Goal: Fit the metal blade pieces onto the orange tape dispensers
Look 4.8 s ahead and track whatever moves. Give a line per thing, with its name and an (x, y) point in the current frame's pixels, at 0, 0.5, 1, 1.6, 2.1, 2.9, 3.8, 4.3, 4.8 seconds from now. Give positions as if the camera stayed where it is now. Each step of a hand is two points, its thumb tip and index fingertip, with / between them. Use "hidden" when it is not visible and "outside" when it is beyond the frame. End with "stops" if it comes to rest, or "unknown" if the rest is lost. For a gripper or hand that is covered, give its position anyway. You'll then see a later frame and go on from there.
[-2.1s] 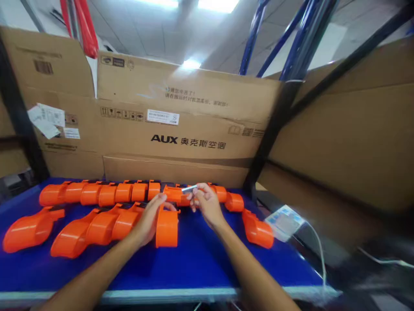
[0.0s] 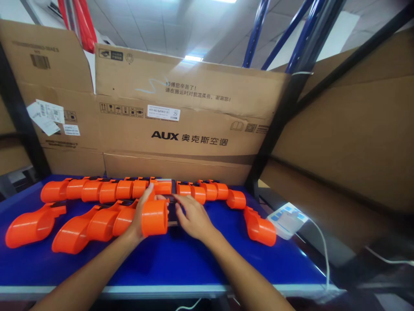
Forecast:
orange tape dispenser: (156, 212) (165, 221) (177, 233) (177, 236) (178, 237) (174, 227) (174, 232) (170, 230) (170, 233)
silver metal blade: (164, 180) (174, 186) (185, 194) (185, 195) (187, 196) (174, 189) (177, 191) stops
black plastic blade cover: hidden hidden hidden hidden hidden (183, 193) (176, 197) (174, 195) (175, 198)
right hand: (177, 204)/(171, 195) (161, 226)/(156, 219) unknown

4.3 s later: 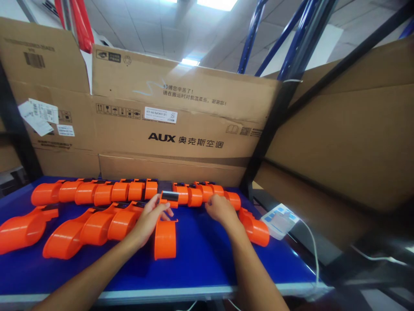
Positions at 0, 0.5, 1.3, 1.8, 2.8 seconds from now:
right hand: (208, 203)/(208, 206) (211, 212)/(209, 211) (183, 198)/(183, 196) (178, 203)/(183, 206) (178, 207)/(183, 211)

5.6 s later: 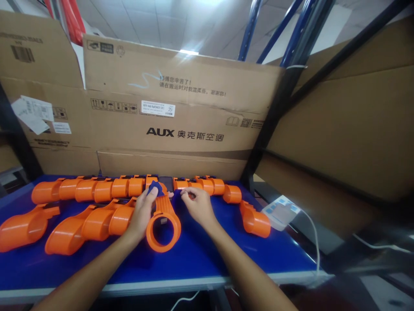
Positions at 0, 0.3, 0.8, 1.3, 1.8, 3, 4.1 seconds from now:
orange tape dispenser: (163, 222) (164, 230) (164, 218) (162, 216) (167, 218) (176, 213) (166, 198)
blue plastic side piece: (155, 188) (161, 194) (151, 188) (148, 186) (156, 189) (160, 193) hidden
blue plastic side piece: (179, 197) (178, 194) (176, 192) (174, 189) (178, 191) (175, 192) (177, 197)
left hand: (157, 188)/(165, 186) (163, 193)/(168, 189) (153, 187)/(161, 187) (148, 185)/(162, 187) (157, 189)/(162, 185) (166, 194)/(162, 185) (171, 199)/(164, 186)
right hand: (184, 193)/(180, 197) (185, 192)/(181, 194) (183, 191)/(180, 193) (177, 197)/(174, 197) (184, 191)/(180, 190) (179, 200)/(178, 190) (175, 208)/(175, 186)

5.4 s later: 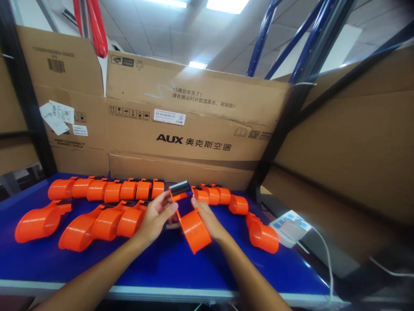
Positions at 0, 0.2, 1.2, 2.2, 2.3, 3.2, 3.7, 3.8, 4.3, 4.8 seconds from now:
orange tape dispenser: (191, 223) (188, 216) (222, 228) (232, 231) stops
orange tape dispenser: (263, 235) (263, 235) (263, 235) (260, 233) (260, 234) (207, 224) (163, 215) (165, 217) (171, 223) (170, 226)
left hand: (177, 203)/(178, 190) (172, 196)/(170, 188) (184, 208)/(184, 208) (186, 211)/(185, 212) (186, 211)/(185, 212) unknown
right hand: (192, 196)/(179, 202) (196, 198)/(183, 191) (225, 244)/(214, 214) (269, 245)/(256, 219) (270, 244)/(256, 220) (178, 223)/(172, 202) (170, 230)/(170, 224) (170, 227)/(170, 223) (189, 193)/(188, 198) (188, 193)/(188, 196)

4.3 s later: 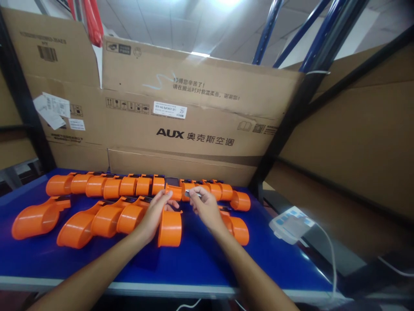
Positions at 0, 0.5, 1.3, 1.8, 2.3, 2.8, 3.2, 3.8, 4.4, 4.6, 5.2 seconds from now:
orange tape dispenser: (171, 222) (169, 225) (173, 226) (172, 228) (174, 229) (172, 224) (173, 227) (163, 217) (169, 224) (174, 230) (180, 232)
silver metal blade: (191, 193) (194, 193) (190, 189) (187, 191) (184, 190) (180, 187) (178, 188) (167, 180) (173, 185) (180, 193) (179, 193)
left hand: (172, 192)/(171, 194) (174, 192)/(174, 193) (176, 195)/(178, 191) (176, 196)/(178, 195) (178, 196)/(180, 194) (174, 193)/(175, 193) (176, 195)/(177, 197) (162, 184)/(162, 194) (170, 190)/(169, 195) (178, 197)/(179, 199) (180, 202)/(179, 197)
right hand: (190, 189)/(189, 194) (189, 190)/(189, 193) (190, 191)/(188, 180) (189, 193)/(183, 186) (189, 193)/(183, 185) (189, 192)/(188, 190) (189, 194)/(187, 194) (168, 229)/(161, 225) (181, 209)/(177, 206) (196, 195)/(193, 187) (190, 196)/(188, 191)

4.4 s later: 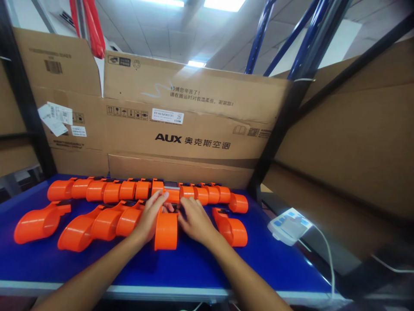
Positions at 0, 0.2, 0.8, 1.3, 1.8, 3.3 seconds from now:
orange tape dispenser: (167, 225) (172, 230) (178, 233) (177, 232) (166, 220) (168, 226)
silver metal blade: (171, 187) (179, 196) (177, 195) (177, 195) (166, 186) (171, 189)
black plastic blade cover: hidden (191, 195) (183, 196) (177, 198) (166, 190) (171, 193)
left hand: (169, 193)/(167, 198) (176, 199)/(177, 202) (178, 205)/(178, 200) (177, 203)/(177, 198) (166, 196)/(165, 196) (170, 198)/(169, 196)
right hand: (180, 212)/(176, 209) (194, 197)/(191, 190) (188, 198)/(186, 193) (185, 200)/(181, 195) (184, 202)/(183, 207) (185, 228)/(180, 222)

